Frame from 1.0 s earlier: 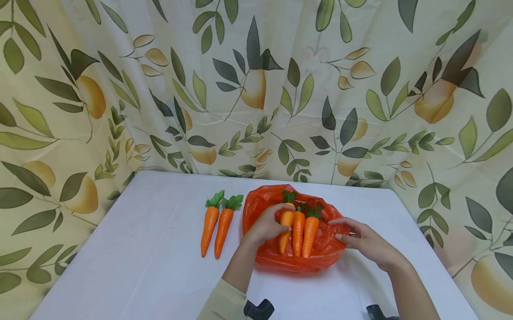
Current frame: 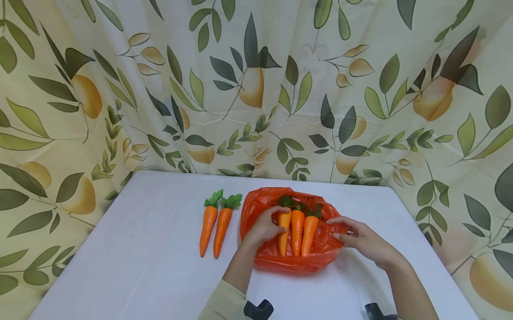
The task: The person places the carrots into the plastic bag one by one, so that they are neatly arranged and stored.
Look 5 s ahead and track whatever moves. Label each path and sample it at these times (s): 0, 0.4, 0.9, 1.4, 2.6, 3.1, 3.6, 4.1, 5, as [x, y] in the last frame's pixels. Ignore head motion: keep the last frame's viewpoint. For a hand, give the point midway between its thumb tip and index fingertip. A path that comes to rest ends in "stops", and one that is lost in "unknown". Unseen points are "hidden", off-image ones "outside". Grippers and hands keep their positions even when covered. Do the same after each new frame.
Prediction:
left hand: [296, 220] [296, 220] [298, 215] [300, 211] [276, 199] [255, 198] [225, 201] [215, 209] [223, 219]

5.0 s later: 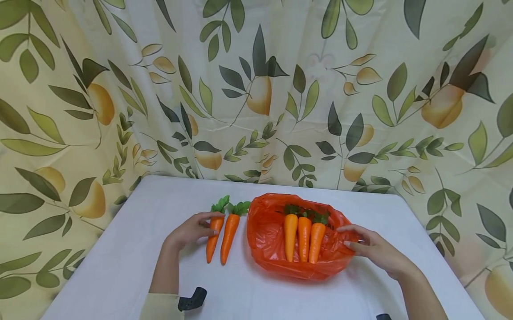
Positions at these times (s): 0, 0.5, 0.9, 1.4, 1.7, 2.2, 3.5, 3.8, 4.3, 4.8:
orange toy carrot with bright green leaves: [215, 229] [212, 229] [211, 226] [210, 222] [214, 216] [223, 209] [267, 208] [279, 215] [294, 226] [298, 232]
left hand: [230, 224] [229, 226] [228, 222] [229, 214] [232, 208] [241, 201] [286, 201] [298, 207] [313, 219] [314, 225]

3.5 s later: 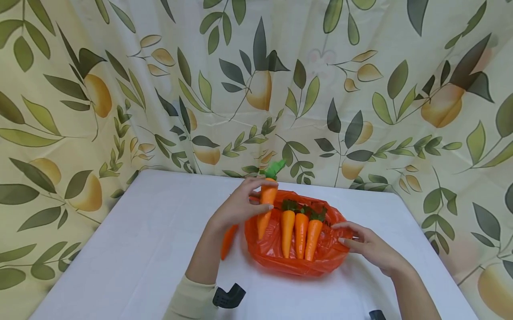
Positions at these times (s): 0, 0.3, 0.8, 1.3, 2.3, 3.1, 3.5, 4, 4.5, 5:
orange toy carrot with bright green leaves: [266, 204] [278, 211] [293, 222] [296, 228] [279, 225] [274, 224] stops
left hand: [284, 197] [296, 204] [311, 216] [311, 222] [294, 217] [288, 219] [286, 220] [292, 218] [297, 214] [289, 209]

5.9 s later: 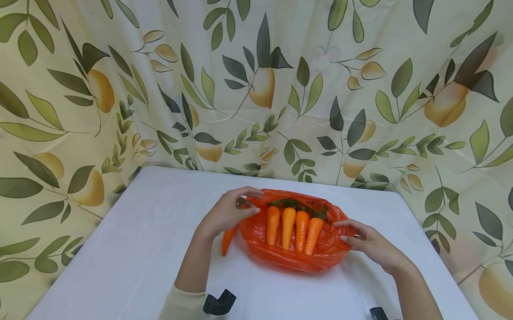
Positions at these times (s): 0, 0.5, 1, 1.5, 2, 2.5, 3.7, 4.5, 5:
orange toy carrot with dark green leaves: [228, 237] [228, 237] [228, 237] [228, 237] [234, 223] [234, 222] [225, 215] [239, 197] [257, 195]
left hand: [270, 203] [253, 200] [236, 202] [234, 212] [244, 218] [247, 222] [239, 215] [250, 197] [266, 194]

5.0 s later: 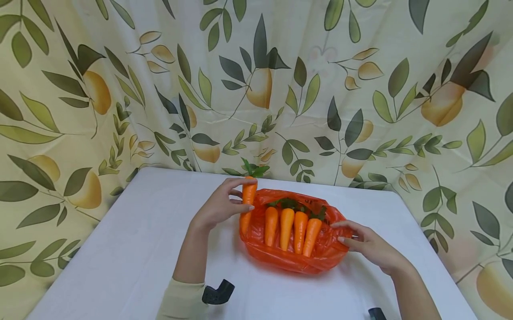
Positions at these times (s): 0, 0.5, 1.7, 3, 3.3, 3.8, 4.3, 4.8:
orange toy carrot with dark green leaves: [248, 199] [277, 209] [262, 213] [260, 218] [261, 217] [257, 218] stops
left hand: [264, 195] [294, 204] [278, 207] [274, 214] [276, 215] [269, 213] stops

